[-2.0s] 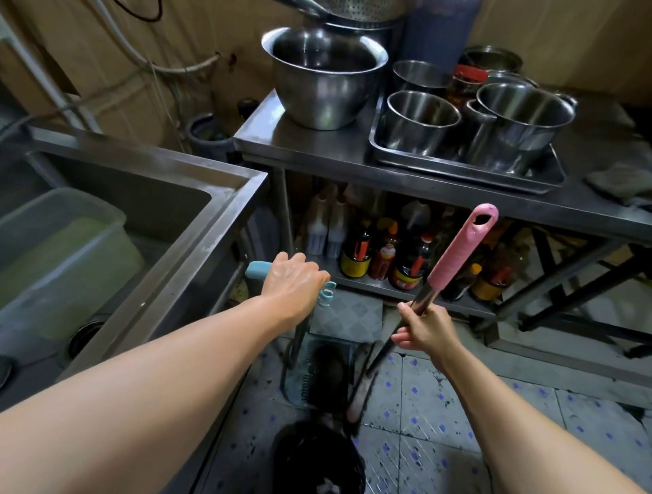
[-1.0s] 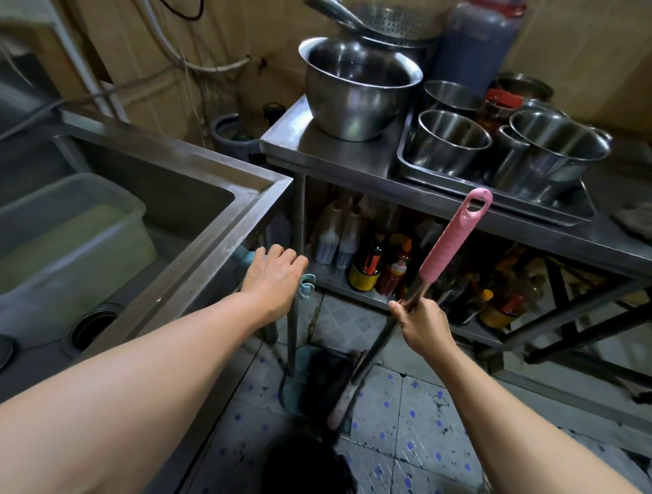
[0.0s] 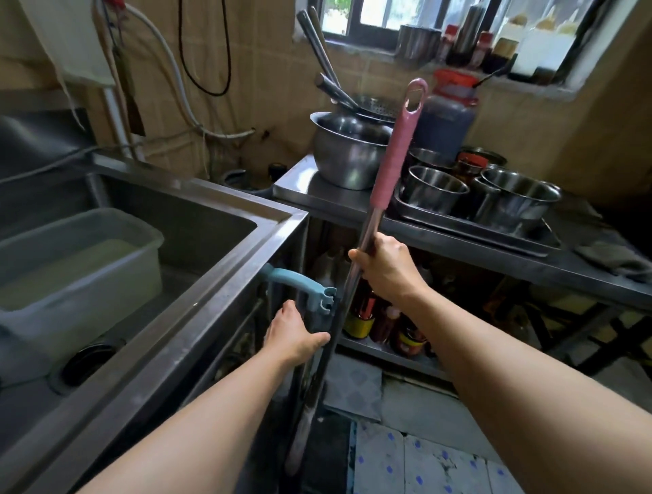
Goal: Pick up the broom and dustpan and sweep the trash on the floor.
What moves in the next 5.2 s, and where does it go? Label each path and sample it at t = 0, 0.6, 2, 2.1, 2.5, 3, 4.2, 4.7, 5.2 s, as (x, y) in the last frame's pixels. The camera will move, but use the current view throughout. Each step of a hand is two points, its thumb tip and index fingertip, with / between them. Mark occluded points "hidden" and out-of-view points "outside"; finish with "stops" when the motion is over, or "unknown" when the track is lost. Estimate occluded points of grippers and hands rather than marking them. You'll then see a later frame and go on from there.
pink-handled broom: (356, 270) (342, 274) stops
blue long-handled dustpan: (310, 372) (314, 366) (324, 382) stops
gray cleaning cloth: (615, 259) (615, 259) (615, 259) (615, 259) (615, 259) (615, 259) (615, 259) (596, 255) (637, 206)
left hand: (330, 330)/(294, 302) (345, 297)/(307, 297) (407, 384)/(362, 324) (454, 412)/(402, 342) outside/(619, 416) outside outside/(616, 218) (617, 239)/(595, 230) (644, 206)/(602, 194)
right hand: (349, 249)/(359, 256) (334, 251)/(341, 257) (503, 433)/(521, 355) (576, 479)/(586, 387) outside outside outside (610, 262)/(624, 256) (647, 230)/outside

